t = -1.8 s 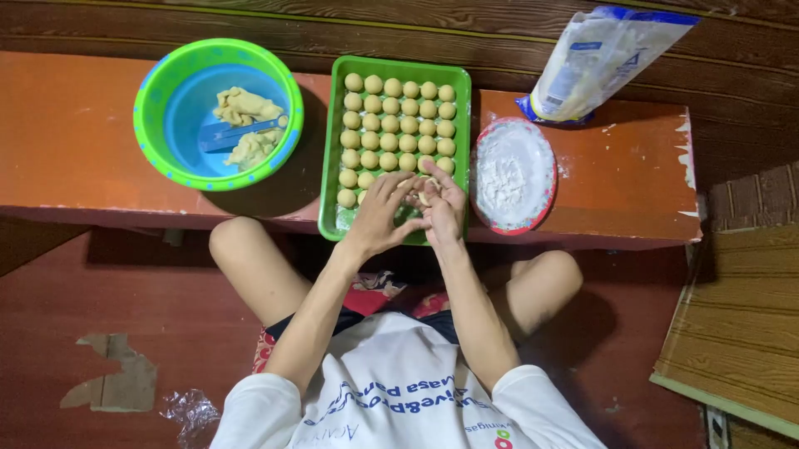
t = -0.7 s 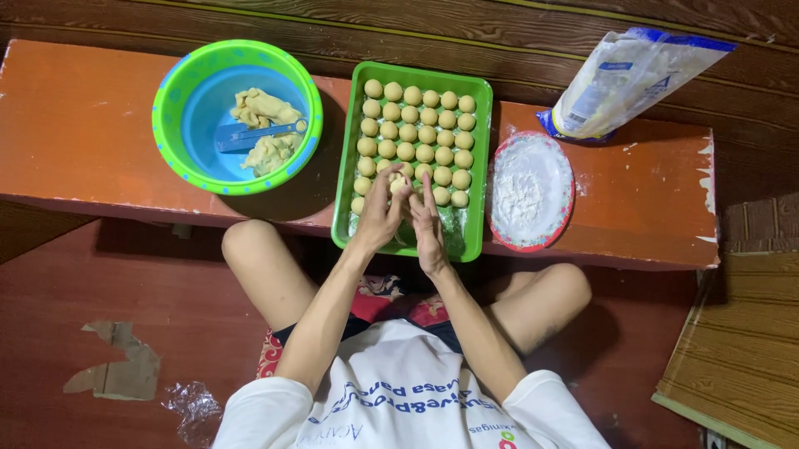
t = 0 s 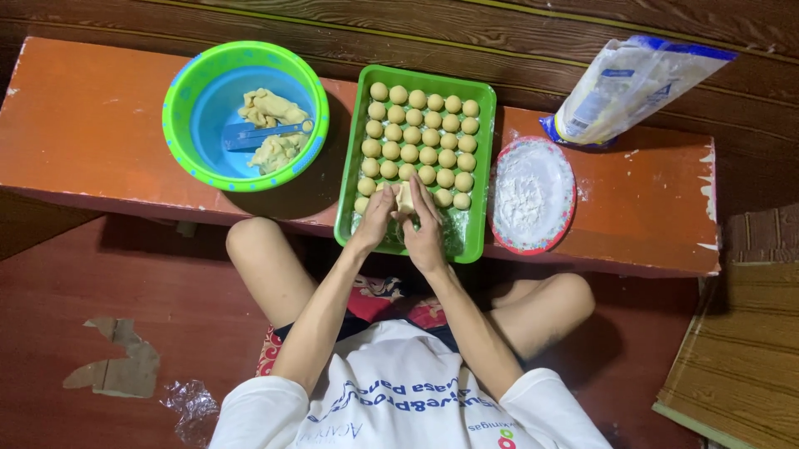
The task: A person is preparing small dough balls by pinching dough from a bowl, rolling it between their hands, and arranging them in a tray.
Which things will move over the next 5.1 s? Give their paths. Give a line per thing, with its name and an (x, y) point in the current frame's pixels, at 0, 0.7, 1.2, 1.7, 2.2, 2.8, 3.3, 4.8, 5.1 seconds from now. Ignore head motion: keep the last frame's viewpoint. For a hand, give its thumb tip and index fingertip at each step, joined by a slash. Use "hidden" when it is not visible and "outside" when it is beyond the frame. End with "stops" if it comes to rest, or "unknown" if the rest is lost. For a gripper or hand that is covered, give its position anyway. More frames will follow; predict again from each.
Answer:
pale yellow dough piece: (403, 197) (437, 197) (428, 202) (393, 186) (409, 195) (424, 207) (405, 200) (416, 208) (414, 206)
left hand: (384, 183)/(412, 197) (420, 197)/(419, 179) (433, 218)/(432, 178) (396, 186)/(408, 188) (404, 198)/(430, 197) (429, 218)/(432, 188) (408, 205)/(416, 197) (431, 223)/(430, 198) (424, 221)/(425, 192)
right hand: (394, 211)/(411, 173) (442, 198)/(444, 184) (428, 196)/(431, 179) (403, 210)/(407, 181) (403, 209)/(404, 180) (433, 198)/(435, 171) (430, 192)/(407, 181) (422, 196)/(413, 223) (421, 197)/(428, 190)

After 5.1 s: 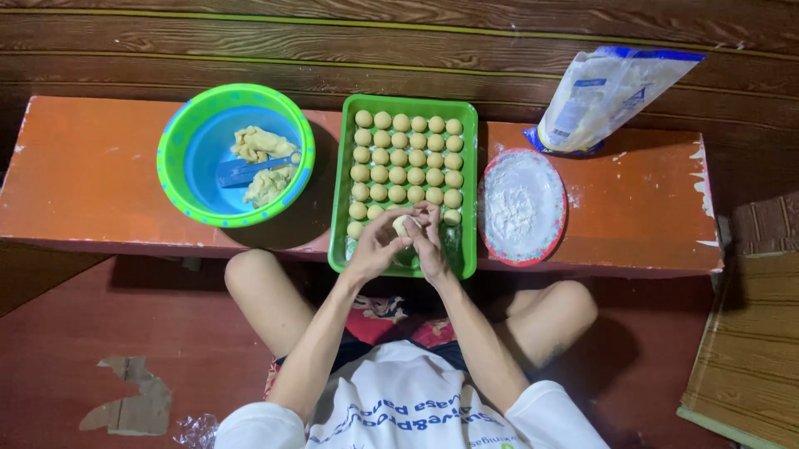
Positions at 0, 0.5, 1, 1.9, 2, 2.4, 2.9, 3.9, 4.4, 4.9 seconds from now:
pale yellow dough piece: (403, 226) (385, 219) (395, 221) (411, 223) (406, 228) (403, 212) (393, 211) (395, 221) (421, 216) (430, 219)
left hand: (414, 240)/(413, 211) (391, 214)/(392, 239) (379, 221)/(405, 199) (412, 219)/(419, 203) (406, 219)/(412, 211) (420, 223)/(411, 199) (382, 202)/(395, 200) (393, 216)/(396, 233) (404, 218)/(418, 229) (428, 230)/(425, 199)
right hand: (410, 216)/(417, 208) (381, 256)/(388, 205) (401, 231)/(394, 213) (441, 210)/(406, 208) (428, 214)/(396, 211) (411, 229)/(405, 215) (399, 228)/(411, 204) (394, 234)/(404, 202) (427, 217)/(427, 199) (429, 207)/(427, 195)

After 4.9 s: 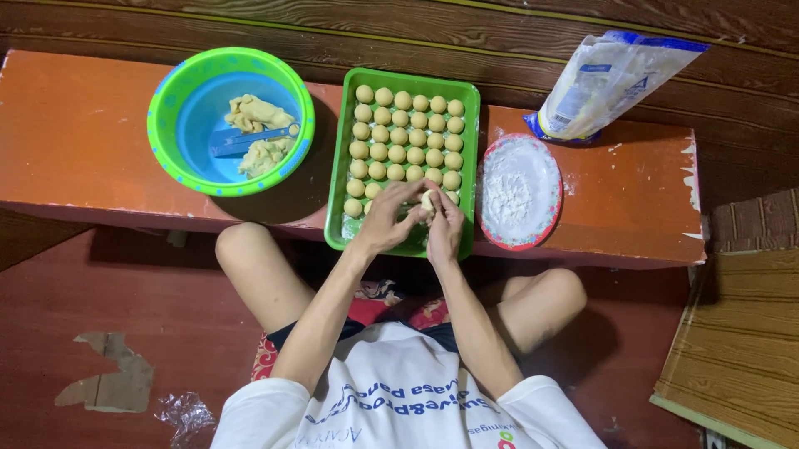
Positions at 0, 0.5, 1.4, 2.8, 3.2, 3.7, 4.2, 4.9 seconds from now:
pale yellow dough piece: (428, 201) (397, 192) (398, 188) (411, 207) (423, 197) (391, 192) (410, 189) (423, 209)
left hand: (427, 211)/(424, 180) (407, 198)/(412, 195) (400, 185)/(412, 189) (411, 201)/(419, 183) (428, 217)/(426, 180) (390, 199)/(401, 196) (406, 222)/(413, 207) (427, 218)/(432, 184)
right hand: (427, 188)/(425, 177) (426, 194)/(410, 178) (414, 200)/(404, 182) (418, 205)/(410, 198) (434, 196)/(419, 200) (433, 193)/(410, 188) (414, 199)/(420, 170) (424, 197)/(418, 199)

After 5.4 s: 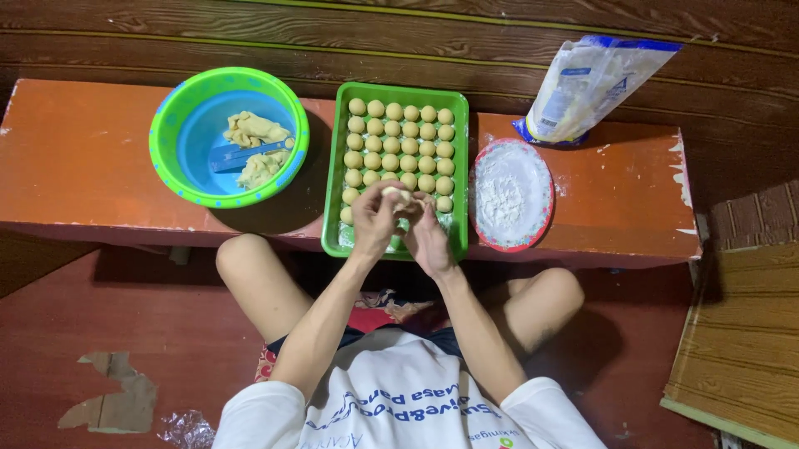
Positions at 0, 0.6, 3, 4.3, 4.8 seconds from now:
pale yellow dough piece: (396, 197) (426, 186) hidden hidden hidden
left hand: (394, 189)/(400, 184) (382, 202)/(400, 167) (605, 403)/(625, 410) (359, 160)/(369, 142) (406, 183)/(414, 156)
right hand: (430, 200)/(412, 190) (415, 173)/(411, 150) (333, 203)/(343, 181) (393, 190)/(392, 156) (419, 152)/(427, 124)

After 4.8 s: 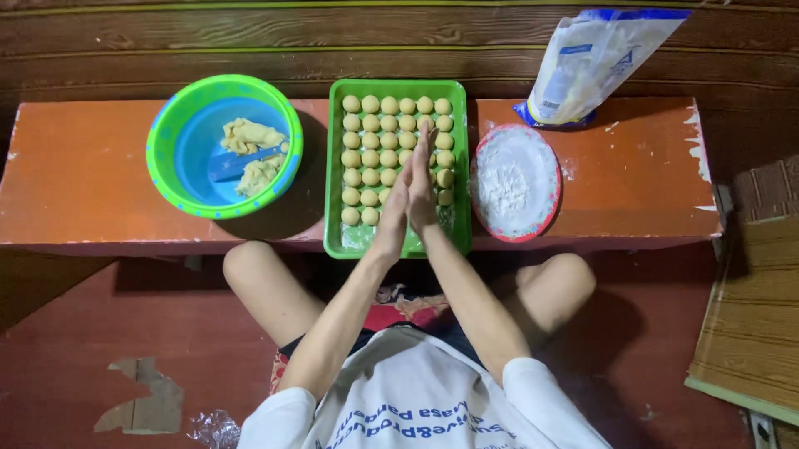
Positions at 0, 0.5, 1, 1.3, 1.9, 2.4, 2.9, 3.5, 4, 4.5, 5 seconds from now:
pale yellow dough piece: hidden (385, 180) (394, 189) (399, 193) (394, 197) (394, 195) (394, 188) (393, 200) (415, 205) (415, 204) (404, 204)
left hand: (406, 179)/(413, 150) (397, 182)/(399, 172) (394, 181)/(395, 175) (404, 187)/(404, 186) (394, 181)/(401, 185) (399, 193)/(393, 175) (402, 195)/(388, 175) (393, 190)/(383, 177) (425, 222)/(415, 195) (416, 207)/(415, 197) (400, 200)/(400, 188)
right hand: (418, 147)/(425, 118) (412, 151)/(403, 139) (393, 213)/(391, 195) (407, 200)/(400, 197) (396, 197)/(387, 199) (400, 210)/(403, 187) (403, 217)/(411, 185) (395, 233)/(387, 220) (408, 201)/(422, 171) (416, 205)/(420, 194) (403, 224)/(418, 185)

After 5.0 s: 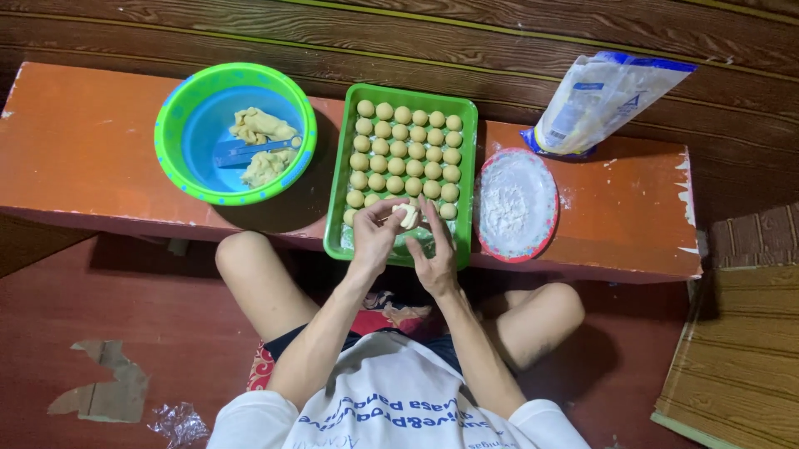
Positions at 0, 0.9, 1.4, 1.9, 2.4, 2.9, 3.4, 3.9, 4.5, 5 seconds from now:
pale yellow dough piece: (407, 216) (400, 226) (405, 228) (406, 229) (448, 226) (434, 197) hidden hidden hidden hidden
left hand: (403, 211)/(404, 199) (397, 223)/(397, 214) (403, 233)/(405, 215) (391, 224)/(394, 216) (306, 175)/(295, 158) (405, 193)/(402, 157) (406, 195)/(410, 138) (346, 214)/(393, 170) (349, 221)/(381, 191) (324, 242)/(345, 189)
right hand: (405, 236)/(424, 200) (390, 233)/(386, 216) (407, 222)/(405, 216) (387, 233)/(392, 213) (454, 208)/(438, 214) (421, 214)/(433, 183) (417, 215)/(414, 173) (374, 277)/(375, 189) (359, 226)/(359, 170) (336, 243)/(341, 176)

